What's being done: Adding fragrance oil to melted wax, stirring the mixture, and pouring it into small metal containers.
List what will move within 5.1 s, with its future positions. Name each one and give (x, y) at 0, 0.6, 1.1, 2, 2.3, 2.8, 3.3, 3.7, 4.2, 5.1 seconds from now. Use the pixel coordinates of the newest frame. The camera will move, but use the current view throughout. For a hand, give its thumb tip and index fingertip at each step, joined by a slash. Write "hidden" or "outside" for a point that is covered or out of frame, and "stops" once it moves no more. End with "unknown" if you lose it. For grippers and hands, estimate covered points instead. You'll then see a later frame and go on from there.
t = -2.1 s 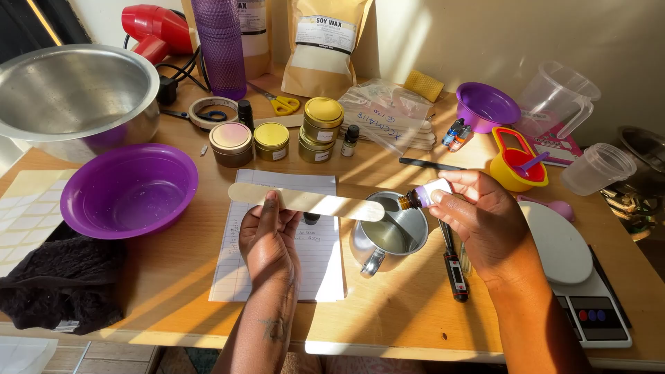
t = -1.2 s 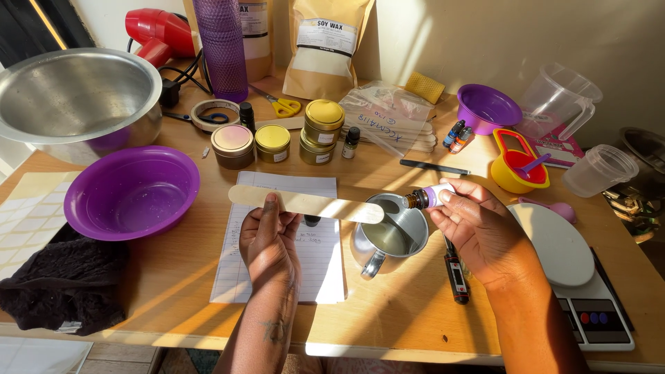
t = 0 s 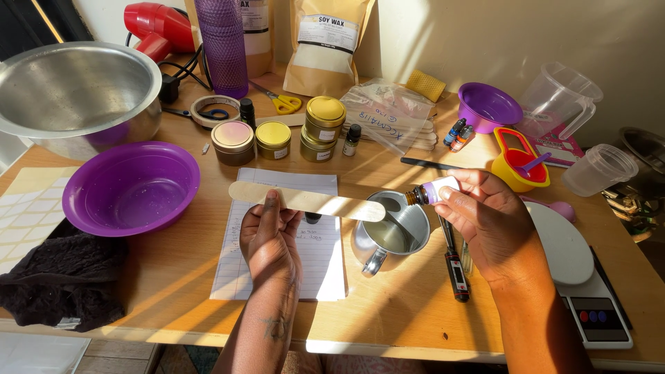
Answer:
amber fragrance oil bottle with purple-white label: (432, 192) (433, 190) (433, 192) (437, 193) (437, 194) (437, 190) (435, 188) (432, 189) (431, 189) (452, 191)
right hand: (447, 190)/(451, 174) (445, 190)/(452, 170) (444, 189)/(445, 175) (459, 196)/(449, 182) (458, 194)/(447, 184) (454, 191)/(454, 176) (451, 187)/(452, 173) (447, 187)/(448, 173) (445, 187)/(446, 173) (470, 197)/(445, 190)

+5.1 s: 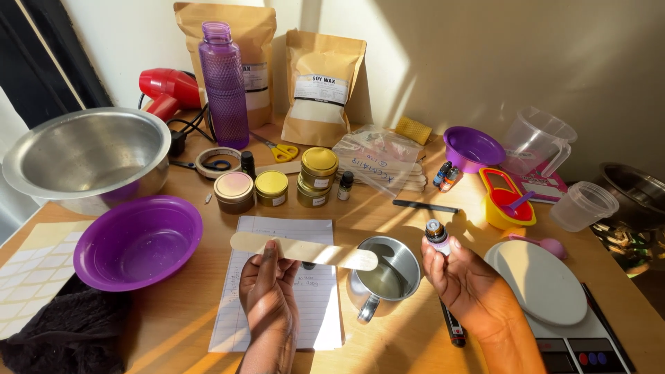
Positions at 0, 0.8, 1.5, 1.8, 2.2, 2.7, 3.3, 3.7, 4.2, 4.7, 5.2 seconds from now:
flat wooden stirring stick: (304, 251) (303, 250) (303, 250) (303, 250) (301, 241) (321, 209) (317, 212) (325, 206) (423, 245) (434, 248) (413, 249)
amber fragrance oil bottle with purple-white label: (437, 237) (473, 227) (434, 198) (431, 204) (427, 208) (421, 211) stops
left hand: (269, 244)/(266, 262) (268, 244)/(267, 257) (268, 244)/(265, 259) (270, 244)/(264, 258) (271, 233)/(275, 237) (299, 201)/(300, 205) (294, 204)/(295, 205) (315, 202)/(305, 219) (427, 275)/(410, 245) (375, 303)/(363, 303) (374, 311)/(370, 310)
right hand: (454, 243)/(432, 236) (483, 241)/(453, 231) (432, 208)/(429, 195) (426, 212)/(428, 201) (423, 215)/(426, 204) (423, 218)/(423, 211) (423, 219)/(435, 199) (461, 202)/(462, 188) (419, 253)/(412, 250) (445, 249)/(436, 248) (420, 242)/(417, 250)

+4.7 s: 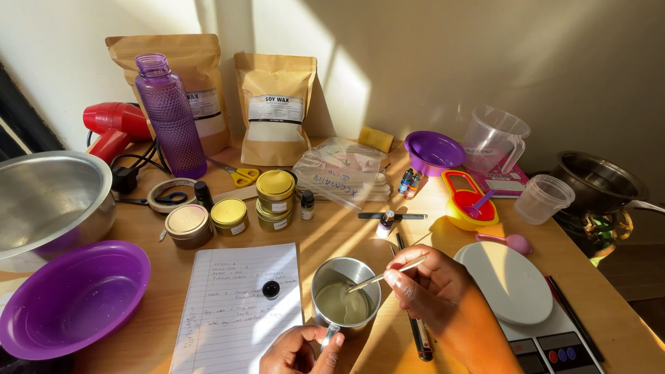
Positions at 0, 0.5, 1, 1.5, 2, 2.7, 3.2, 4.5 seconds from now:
flat wooden stirring stick: (387, 274) (368, 276) (368, 281) (380, 275) (369, 271) (373, 296) (391, 292) (381, 314)
steel mug with handle: (346, 295) (346, 294) (345, 294) (348, 296) (347, 298) (350, 304) stops
left hand: (339, 334)/(327, 335) (339, 342)/(335, 342) (337, 342)/(335, 349) (320, 333)/(317, 354) (316, 333)/(320, 350) (317, 336)/(315, 355) (315, 336)/(314, 358) (315, 337)/(314, 361)
right hand: (396, 276)/(390, 272) (374, 268)/(373, 277) (370, 269)/(374, 279) (382, 260)/(396, 275) (376, 275)/(375, 275) (378, 302)/(380, 301) (397, 297)/(403, 298) (382, 315)/(384, 316)

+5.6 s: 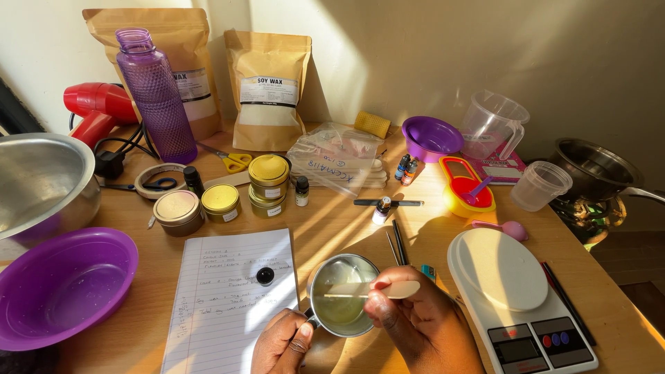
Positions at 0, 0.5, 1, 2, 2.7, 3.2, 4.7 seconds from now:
flat wooden stirring stick: (371, 291) (384, 298) (372, 277) (368, 300) (366, 323) (382, 312) (381, 294)
left hand: (308, 324)/(308, 347) (310, 323)/(308, 345) (308, 322)/(309, 347) (307, 327)/(305, 356) (307, 329)/(307, 357) (306, 331)/(305, 360) (303, 323)/(303, 353)
right hand: (378, 301)/(376, 290) (383, 295)/(394, 304) (378, 291)/(379, 285) (372, 312)/(374, 306) (368, 328)/(367, 328) (383, 316)/(391, 317) (382, 297)/(380, 297)

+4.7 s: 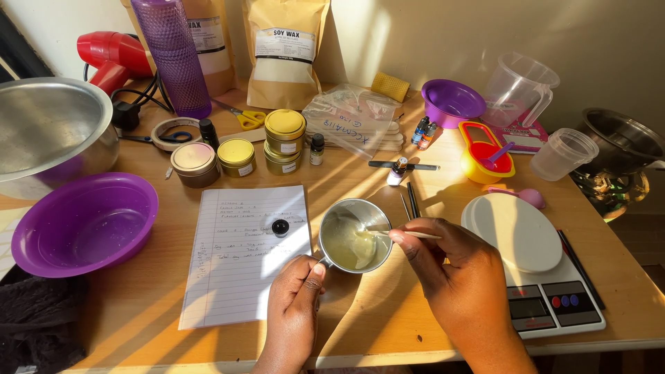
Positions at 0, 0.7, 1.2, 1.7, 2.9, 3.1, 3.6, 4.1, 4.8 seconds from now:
flat wooden stirring stick: (400, 234) (383, 220) (376, 233) (398, 235) (375, 222) (396, 219) (379, 233) (398, 238) (400, 230)
right hand: (402, 236)/(399, 238) (400, 225)/(389, 218) (384, 228)/(393, 259) (411, 222)/(404, 243) (393, 227)/(372, 223) (416, 223)/(405, 215) (395, 233)/(390, 258) (410, 234)/(412, 252) (415, 226)/(434, 254)

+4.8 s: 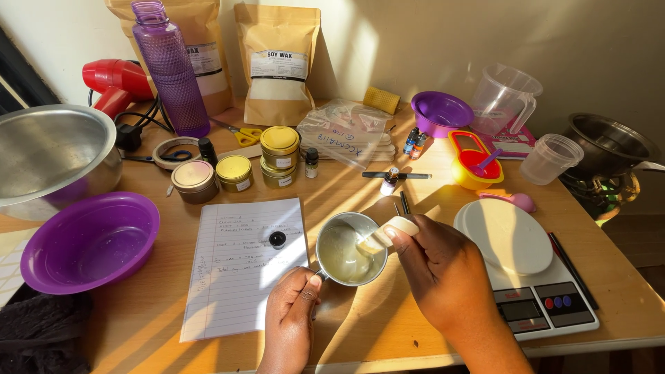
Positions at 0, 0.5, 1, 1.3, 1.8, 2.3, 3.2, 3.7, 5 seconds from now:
flat wooden stirring stick: (386, 237) (366, 228) (372, 242) (372, 228) (369, 242) (390, 237) (388, 246) (370, 234) (374, 249)
right hand: (399, 233)/(418, 258) (384, 233)/(370, 225) (385, 234)/(384, 255) (390, 234)/(374, 224) (383, 237)/(383, 261) (403, 226)/(406, 249) (398, 237)/(394, 253) (388, 240)/(373, 235) (388, 245)/(388, 259)

